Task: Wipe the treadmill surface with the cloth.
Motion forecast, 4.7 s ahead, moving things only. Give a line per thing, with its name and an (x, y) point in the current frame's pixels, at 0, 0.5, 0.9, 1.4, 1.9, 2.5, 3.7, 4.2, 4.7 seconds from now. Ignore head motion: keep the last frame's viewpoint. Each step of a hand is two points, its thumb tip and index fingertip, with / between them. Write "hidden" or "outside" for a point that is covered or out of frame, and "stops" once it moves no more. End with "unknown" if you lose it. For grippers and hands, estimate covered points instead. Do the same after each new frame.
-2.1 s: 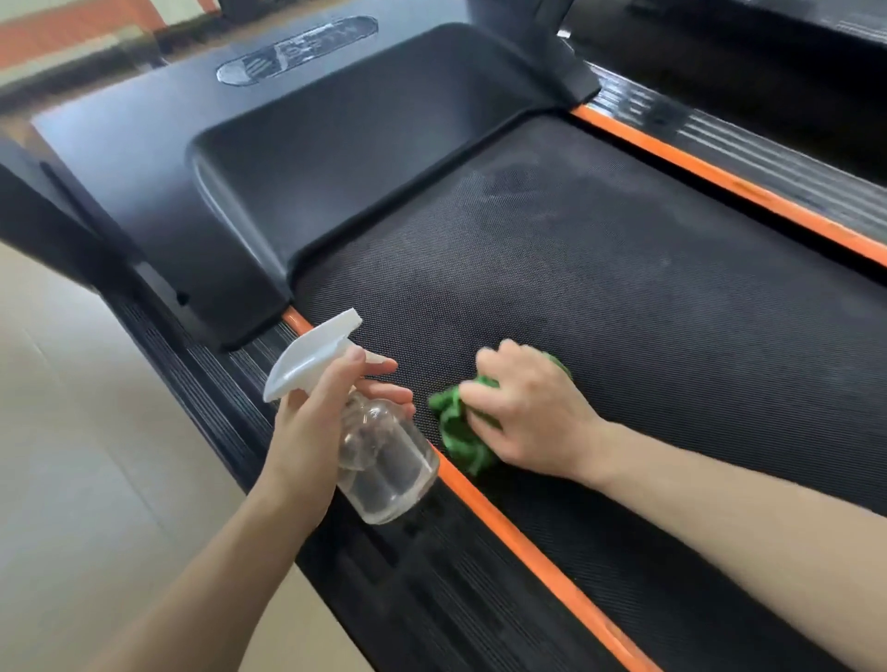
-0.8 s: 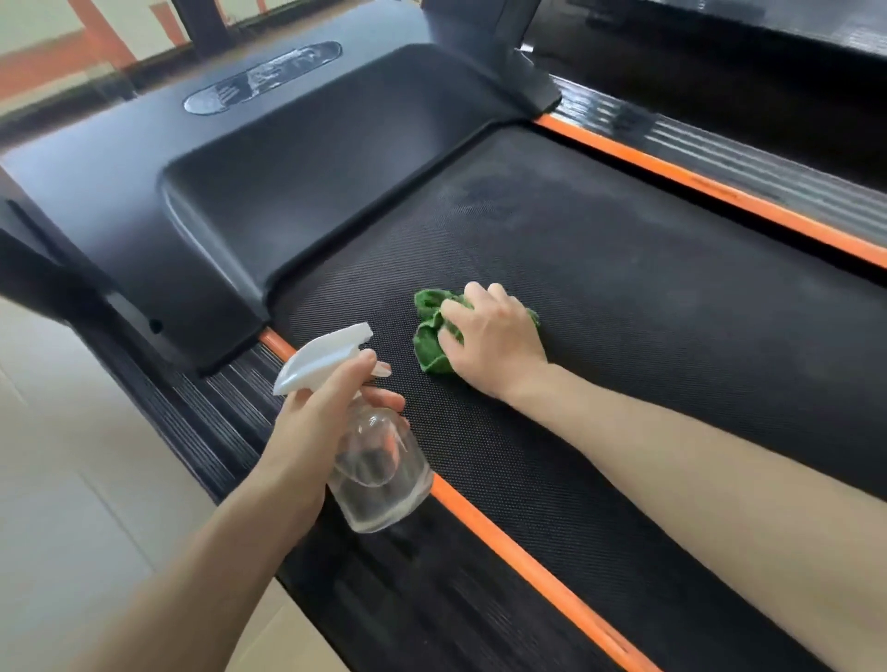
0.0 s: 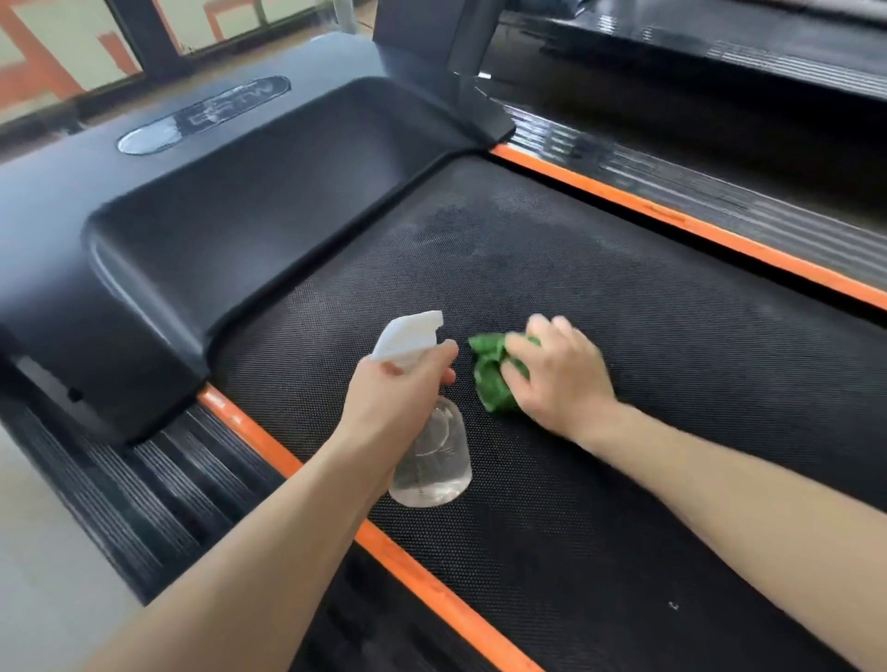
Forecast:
clear spray bottle with white trigger head: (424, 427) (432, 435) (442, 435) (487, 436) (538, 422) (538, 426) (551, 436) stops
green cloth: (504, 369) (601, 552) (485, 303) (593, 482) (638, 533) (625, 352) (671, 421) stops
left hand: (451, 340)/(452, 373) (465, 364)/(466, 393) (476, 369)/(472, 391) (547, 366)/(530, 406) (598, 356)/(579, 393) (594, 358)/(564, 396) (606, 366)/(568, 395) (596, 374)/(571, 400) (598, 371)/(569, 400)
right hand: (507, 356)/(519, 356) (599, 547)/(618, 549) (486, 288)/(493, 286) (597, 465)/(615, 469) (638, 535)/(660, 536) (630, 348)/(638, 355) (688, 540)/(710, 529) (711, 563)/(709, 573) (696, 548)/(719, 590)

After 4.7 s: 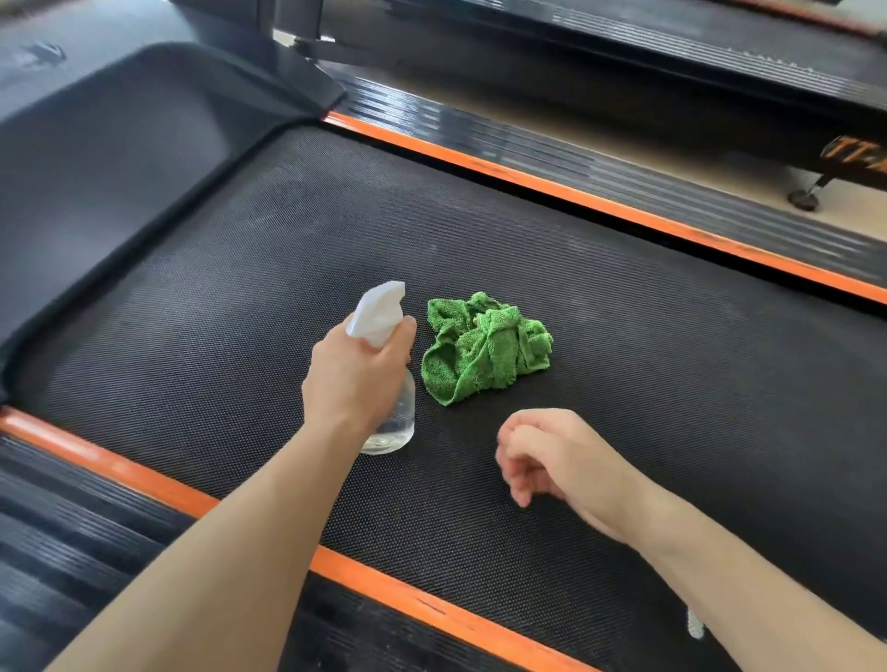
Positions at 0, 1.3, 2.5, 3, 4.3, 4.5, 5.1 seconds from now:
clear spray bottle with white trigger head: (385, 384) (358, 376) (223, 368) (217, 362) outside outside outside
green cloth: (484, 346) (465, 443) (369, 242) (333, 430) (231, 430) (207, 328) (171, 424)
left hand: (409, 314)/(404, 348) (397, 302)/(385, 336) (234, 297)/(250, 335) (218, 281)/(238, 320) outside outside outside
right hand: (503, 444)/(516, 471) (457, 430)/(467, 417) (365, 221)/(376, 217) (319, 418)/(330, 405) (217, 435)/(229, 417) (185, 314)/(204, 306) (152, 443)/(164, 427)

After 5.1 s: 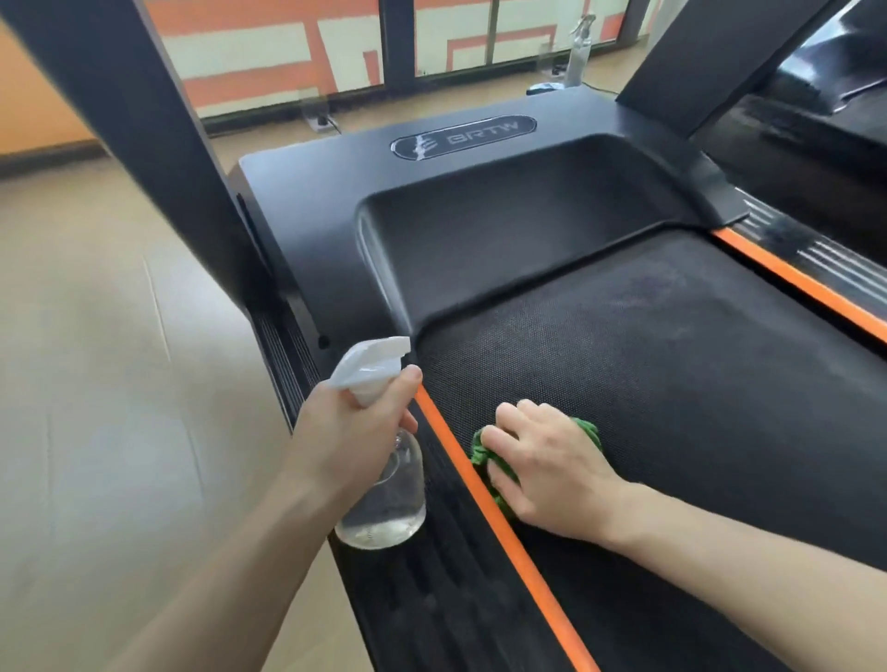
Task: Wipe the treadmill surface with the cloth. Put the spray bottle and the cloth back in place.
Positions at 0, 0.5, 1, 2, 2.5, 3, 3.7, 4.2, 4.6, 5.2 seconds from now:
clear spray bottle with white trigger head: (378, 457) (371, 454) (377, 454) (348, 507) outside outside outside hidden hidden outside
green cloth: (506, 454) (489, 427) (456, 364) (530, 493) (98, 626) outside outside outside outside outside
left hand: (412, 359)/(417, 402) (405, 353)/(411, 399) (409, 357)/(414, 410) (367, 398)/(377, 450) outside outside outside unknown
right hand: (489, 462)/(500, 454) (481, 417)/(494, 411) (455, 347)/(470, 344) (515, 484)/(531, 486) (3, 504)/outside outside outside outside outside outside

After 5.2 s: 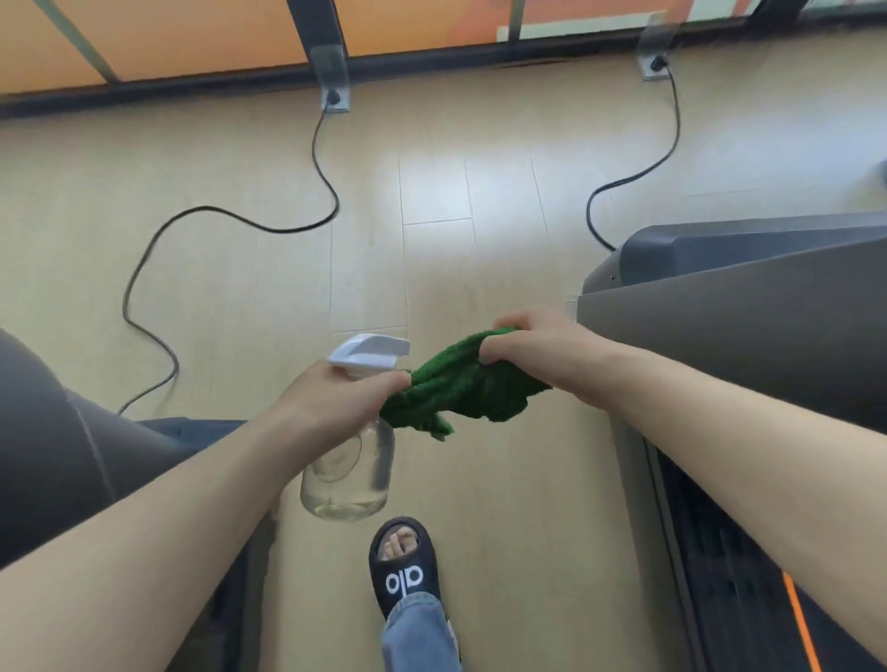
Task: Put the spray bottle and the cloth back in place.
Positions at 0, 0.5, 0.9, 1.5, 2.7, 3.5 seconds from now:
clear spray bottle with white trigger head: (352, 443) (357, 201) (514, 61) outside outside outside
green cloth: (464, 381) (475, 199) (549, 49) outside outside outside
left hand: (417, 372)/(397, 393) (415, 175)/(399, 181) (566, 21)/(554, 44) outside outside outside
right hand: (478, 350)/(484, 361) (514, 170)/(517, 185) outside/(532, 66) outside outside outside

